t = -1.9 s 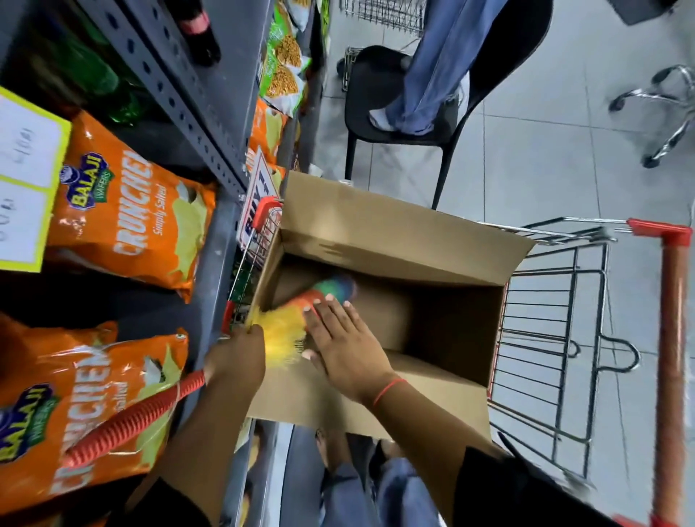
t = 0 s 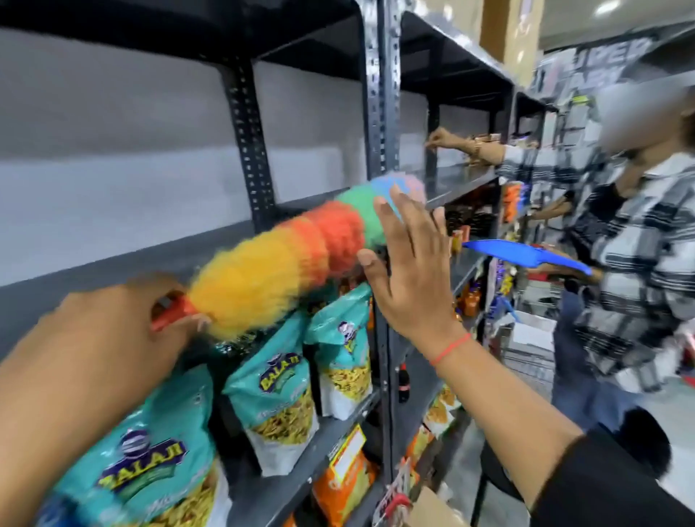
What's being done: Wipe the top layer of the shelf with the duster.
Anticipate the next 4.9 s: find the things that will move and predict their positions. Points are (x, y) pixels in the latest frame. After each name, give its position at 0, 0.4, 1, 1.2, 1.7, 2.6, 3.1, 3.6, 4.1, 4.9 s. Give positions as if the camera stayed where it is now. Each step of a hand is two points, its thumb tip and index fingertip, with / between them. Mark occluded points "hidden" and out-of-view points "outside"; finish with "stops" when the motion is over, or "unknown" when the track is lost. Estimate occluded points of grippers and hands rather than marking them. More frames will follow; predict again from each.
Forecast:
rainbow feather duster with red handle: (239, 291) (45, 322) (17, 303) (31, 322) (27, 321) (80, 273) (65, 279) outside outside outside
left hand: (188, 307)/(181, 300) outside outside (17, 330)/outside outside (40, 278)/(17, 274) (20, 289)/outside outside outside unknown
right hand: (361, 240)/(379, 198) (189, 286)/(206, 235) (87, 284)/(156, 223) (115, 281)/(156, 225) (121, 284)/(150, 227) (120, 285)/(150, 228) (119, 283)/(151, 230) (119, 283)/(152, 230) outside outside

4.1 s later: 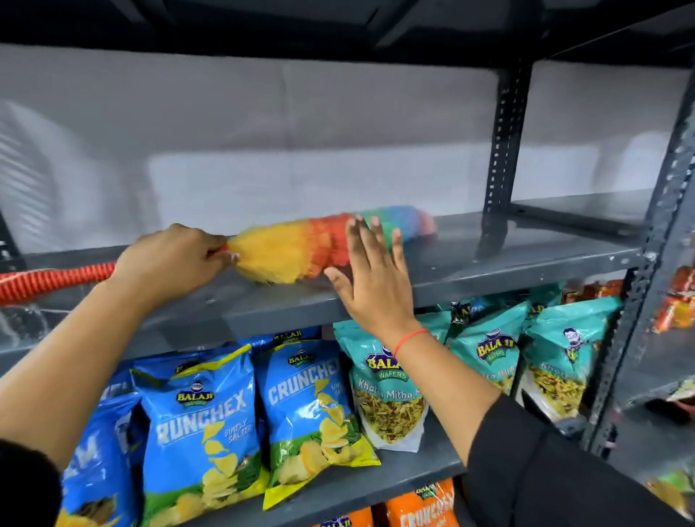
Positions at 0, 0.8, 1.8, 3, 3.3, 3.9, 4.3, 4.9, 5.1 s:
rainbow feather duster with red handle: (266, 253) (200, 249) (114, 272) outside outside outside outside (68, 330) (139, 315)
left hand: (235, 248)/(225, 250) (165, 258)/(165, 246) (77, 276)/(61, 273) outside outside outside outside (33, 335)/outside (117, 307)/(65, 340)
right hand: (326, 264)/(354, 220) (333, 265)/(354, 224) (180, 278)/(197, 222) (88, 305)/(97, 237) (6, 327)/(11, 247) outside outside (96, 306)/(101, 233) (148, 293)/(159, 226)

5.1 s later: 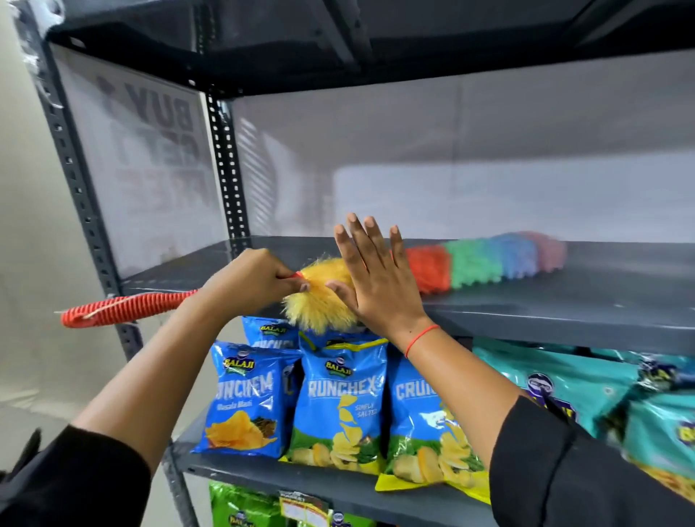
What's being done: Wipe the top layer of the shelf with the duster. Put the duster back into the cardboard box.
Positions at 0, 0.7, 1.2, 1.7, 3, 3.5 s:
rainbow feather duster with red handle: (318, 291) (442, 273) (528, 264) (564, 252) outside outside
left hand: (306, 282)/(275, 298) (419, 266)/(392, 276) (510, 259)/(482, 258) (549, 248)/(520, 242) outside outside
right hand: (329, 276)/(344, 225) (517, 251)/(568, 214) (573, 255)/(630, 216) (674, 290)/outside outside outside

